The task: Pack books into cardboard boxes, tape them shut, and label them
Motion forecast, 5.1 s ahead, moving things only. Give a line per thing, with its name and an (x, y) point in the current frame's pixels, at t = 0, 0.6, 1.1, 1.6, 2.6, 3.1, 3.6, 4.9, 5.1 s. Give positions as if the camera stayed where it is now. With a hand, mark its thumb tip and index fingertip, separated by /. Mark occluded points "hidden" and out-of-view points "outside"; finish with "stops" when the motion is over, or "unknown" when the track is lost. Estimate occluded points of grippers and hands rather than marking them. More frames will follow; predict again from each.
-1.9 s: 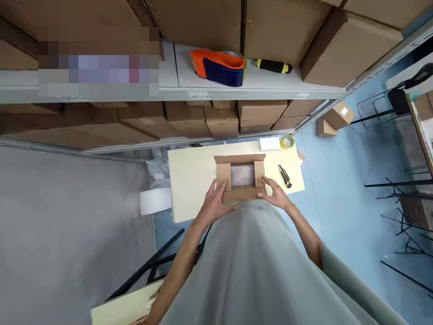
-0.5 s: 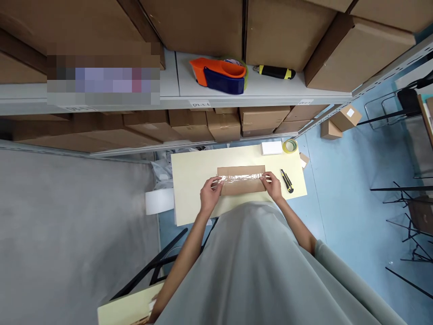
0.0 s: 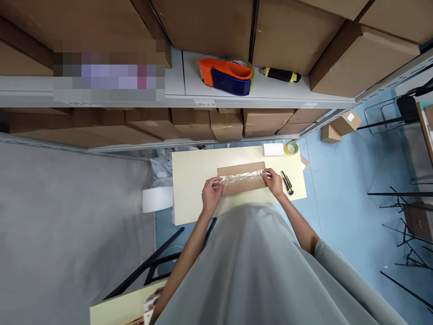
orange and blue tape dispenser: (227, 76) (227, 76) (228, 73) (239, 163) (249, 180) (249, 182) (249, 182) (246, 188) (247, 190)
left hand: (223, 181)/(221, 180) (222, 181)/(221, 180) (222, 181)/(222, 179) (224, 183)/(223, 179) (251, 191)/(247, 182) (247, 192)/(244, 181) (230, 185)/(233, 182) (235, 187)/(235, 186) (233, 189)/(233, 189)
right hand: (262, 173)/(262, 173) (233, 103)/(239, 82) (220, 84)/(231, 72) (243, 179)/(252, 174) (251, 189)/(254, 185) (246, 190)/(256, 185) (246, 191)/(255, 186) (245, 197)/(255, 189) (245, 198)/(255, 190)

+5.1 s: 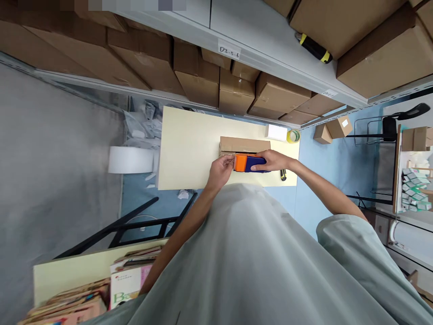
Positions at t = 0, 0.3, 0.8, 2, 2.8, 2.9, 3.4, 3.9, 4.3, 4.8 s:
small brown cardboard box: (245, 151) (245, 151) (245, 151) (245, 151) (249, 154) (250, 154) (254, 152) stops
orange and blue tape dispenser: (251, 163) (262, 163) (257, 156) (250, 154) (252, 156) (255, 156) (290, 154) (281, 153) (274, 153) (275, 154)
left hand: (237, 159)/(236, 160) (215, 159)/(213, 160) (215, 151)/(211, 152) (218, 153)/(211, 150) (239, 165)/(230, 139) (239, 164)/(228, 140) (241, 168)/(225, 139) stops
right hand: (250, 170)/(259, 166) (261, 170)/(270, 166) (251, 162)/(264, 162) (241, 159)/(254, 159) (245, 162)/(254, 157) (249, 163)/(257, 157) (288, 158)/(295, 159) (281, 158)/(286, 155) (274, 157)/(278, 156) (274, 158)/(278, 156)

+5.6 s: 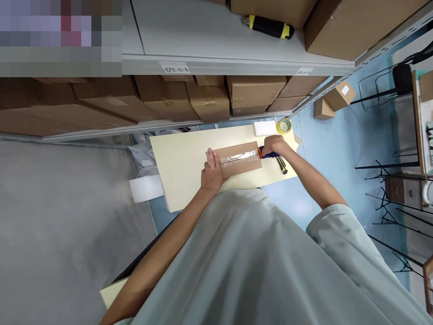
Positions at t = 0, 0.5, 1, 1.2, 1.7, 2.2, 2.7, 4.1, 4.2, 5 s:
orange and blue tape dispenser: (270, 152) (271, 152) (270, 142) (262, 132) (180, 38) (185, 29) stops
left hand: (228, 175)/(215, 153) (231, 175)/(212, 152) (227, 176)/(212, 151) (225, 176)/(213, 151) (226, 177)/(217, 153) (225, 177)/(216, 151) (227, 164)/(214, 150) (213, 160)/(213, 155) (216, 165)/(214, 158) (236, 163)/(211, 161)
right hand: (265, 159)/(269, 154) (265, 157)/(263, 152) (267, 145)/(272, 143) (258, 136)/(266, 134) (173, 51)/(201, 45) (177, 33)/(193, 12) (233, 170)/(229, 157) unknown

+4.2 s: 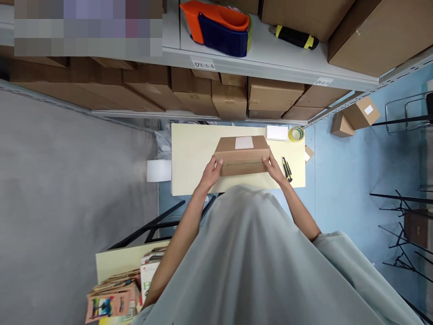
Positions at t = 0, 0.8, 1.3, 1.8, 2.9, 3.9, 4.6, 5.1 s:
small brown cardboard box: (242, 155) (243, 159) (243, 160) (243, 160) (244, 157) (245, 164) (244, 158) (244, 158)
left hand: (223, 159)/(223, 152) (241, 161)/(219, 155) (234, 161)/(220, 156) (234, 158)/(215, 152) (222, 162)/(218, 154) (219, 150)/(221, 153) (231, 165)/(217, 155) (238, 155)/(220, 143)

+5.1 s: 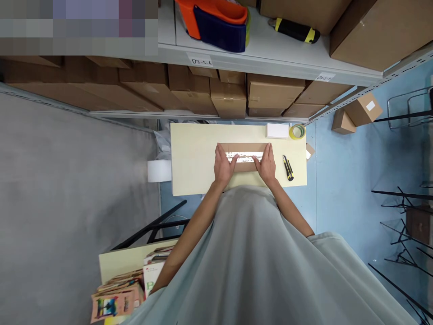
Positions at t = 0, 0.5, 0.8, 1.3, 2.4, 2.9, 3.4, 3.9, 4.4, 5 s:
small brown cardboard box: (244, 157) (244, 157) (244, 157) (244, 156) (244, 158) (245, 147) (243, 159) stops
left hand: (239, 154)/(220, 142) (241, 158)/(218, 144) (232, 152)/(219, 145) (223, 150)/(218, 144) (230, 162)/(227, 154) (228, 167)/(221, 157) (226, 172)/(224, 168) (249, 154)/(243, 142) (272, 137)/(275, 129) (276, 135)/(278, 137)
right hand: (253, 154)/(267, 143) (255, 154)/(270, 144) (262, 152)/(270, 143) (265, 150)/(273, 145) (264, 158)/(267, 153) (266, 167)/(266, 158) (261, 173)/(262, 165) (276, 152)/(276, 147) (285, 133)/(284, 129) (287, 137)/(283, 136)

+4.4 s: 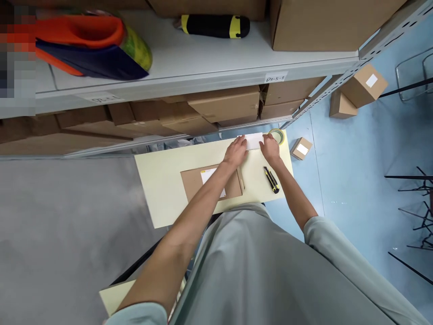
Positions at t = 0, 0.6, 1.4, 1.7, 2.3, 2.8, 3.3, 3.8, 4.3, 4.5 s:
white label sheet: (252, 141) (250, 140) (251, 141) (253, 140) (227, 143) (229, 145) (228, 144) (227, 148) stops
left hand: (247, 151)/(249, 140) (252, 147)/(256, 147) (252, 148)/(256, 146) unknown
right hand: (261, 143)/(260, 137) (265, 147)/(262, 145) (265, 150)/(263, 147) (263, 148)/(262, 144) (242, 148)/(243, 145) (243, 148)/(243, 144) (242, 149)/(242, 135) (241, 148)/(239, 137) (242, 148)/(238, 138) (246, 149)/(238, 138)

